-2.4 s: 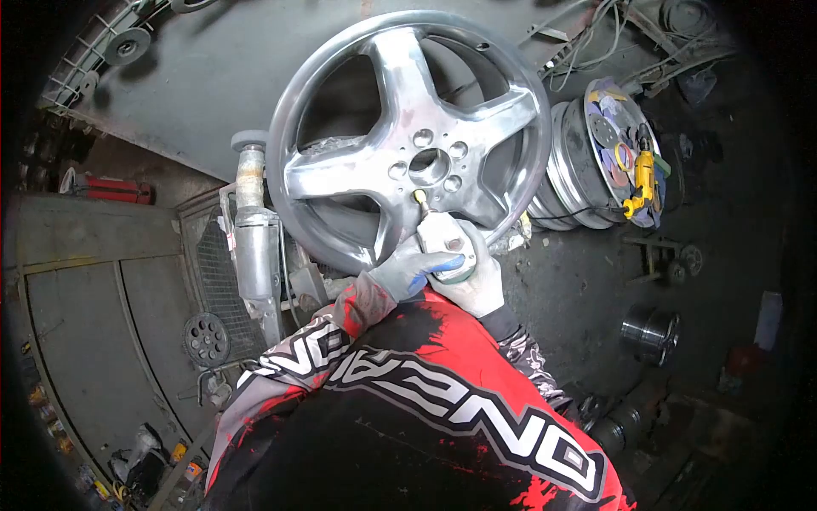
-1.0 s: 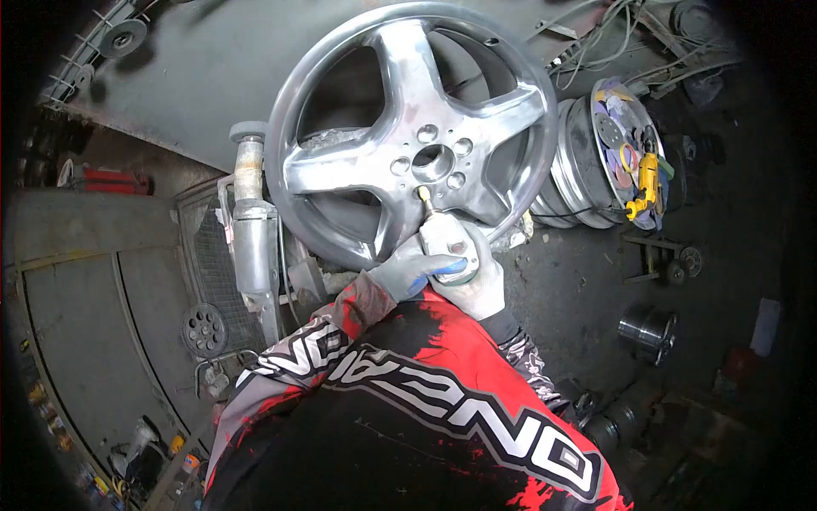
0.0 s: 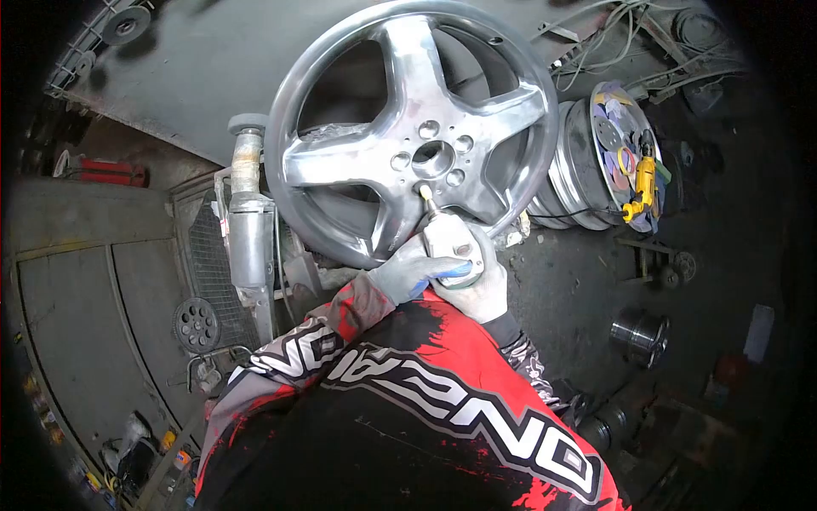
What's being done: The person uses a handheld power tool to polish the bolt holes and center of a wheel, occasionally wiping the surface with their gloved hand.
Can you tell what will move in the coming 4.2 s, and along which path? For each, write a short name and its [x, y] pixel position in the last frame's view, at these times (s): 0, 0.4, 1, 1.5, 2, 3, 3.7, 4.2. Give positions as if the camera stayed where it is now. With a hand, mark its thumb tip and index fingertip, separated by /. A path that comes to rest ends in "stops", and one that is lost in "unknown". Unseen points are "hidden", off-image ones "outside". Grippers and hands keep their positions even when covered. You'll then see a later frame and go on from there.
left hand: [458, 264]/[469, 234] [458, 268]/[469, 237] [455, 245]/[462, 226] [454, 244]/[460, 222] [460, 251]/[465, 227] [460, 263]/[466, 239] [449, 261]/[466, 241] [459, 249]/[464, 233]

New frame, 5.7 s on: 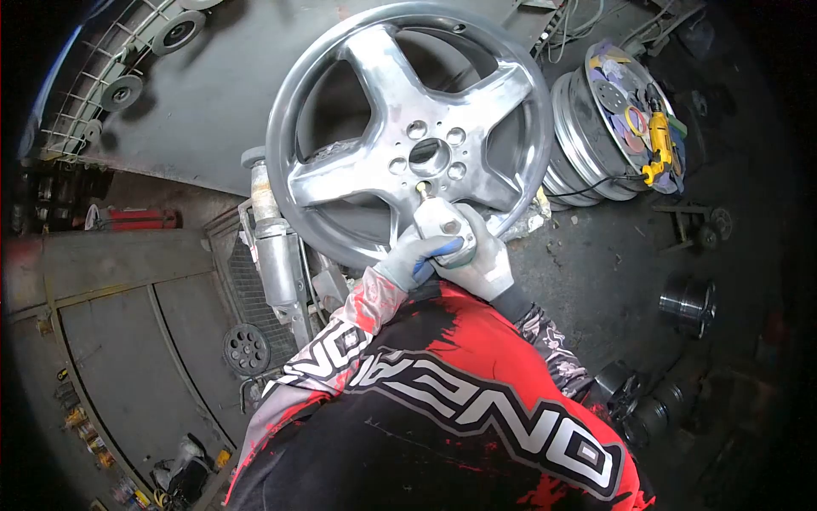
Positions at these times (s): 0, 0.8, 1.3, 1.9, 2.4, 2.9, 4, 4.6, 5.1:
left hand: [454, 240]/[461, 217] [461, 245]/[467, 223] [511, 291]/[522, 255] [504, 232]/[513, 207] [491, 214]/[499, 196] [496, 218]/[499, 195] [494, 221]/[500, 199] stops
right hand: [438, 255]/[461, 203] [444, 265]/[471, 211] [480, 300]/[523, 242] [483, 254]/[516, 196] [485, 239]/[500, 174] [484, 238]/[501, 179] [480, 244]/[499, 185] stops

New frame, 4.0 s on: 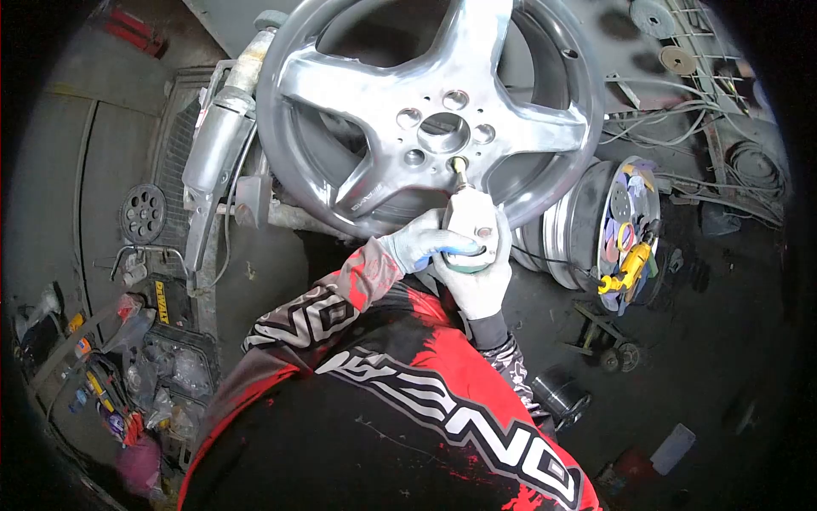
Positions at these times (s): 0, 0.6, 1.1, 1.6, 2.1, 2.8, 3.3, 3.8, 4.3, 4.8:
left hand: [469, 238]/[486, 221] [470, 235]/[486, 215] [465, 239]/[481, 218] [462, 237]/[478, 201] [470, 240]/[486, 216] [467, 247]/[483, 213] [463, 251]/[479, 213] [464, 254]/[478, 217] [470, 245]/[484, 219] [469, 248]/[485, 219]

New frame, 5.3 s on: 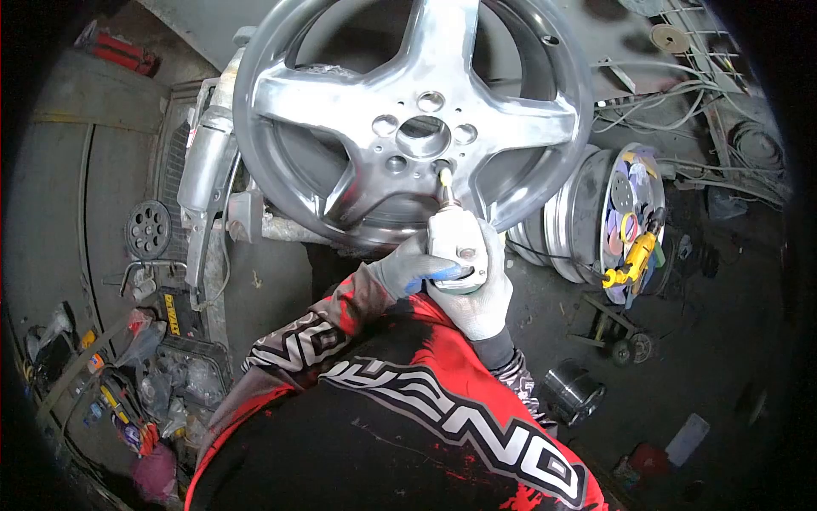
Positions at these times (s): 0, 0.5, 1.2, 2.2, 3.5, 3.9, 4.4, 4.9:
left hand: [453, 263]/[472, 236] [459, 265]/[476, 229] [451, 261]/[467, 239] [457, 250]/[473, 220] [470, 244]/[486, 223] [468, 242]/[477, 220] [432, 248]/[450, 224] [431, 250]/[440, 220]
right hand: [431, 271]/[484, 220] [435, 274]/[488, 222] [424, 274]/[475, 217] [428, 261]/[481, 211] [440, 259]/[490, 204] [444, 258]/[488, 204] [440, 262]/[485, 212] [439, 266]/[488, 215]

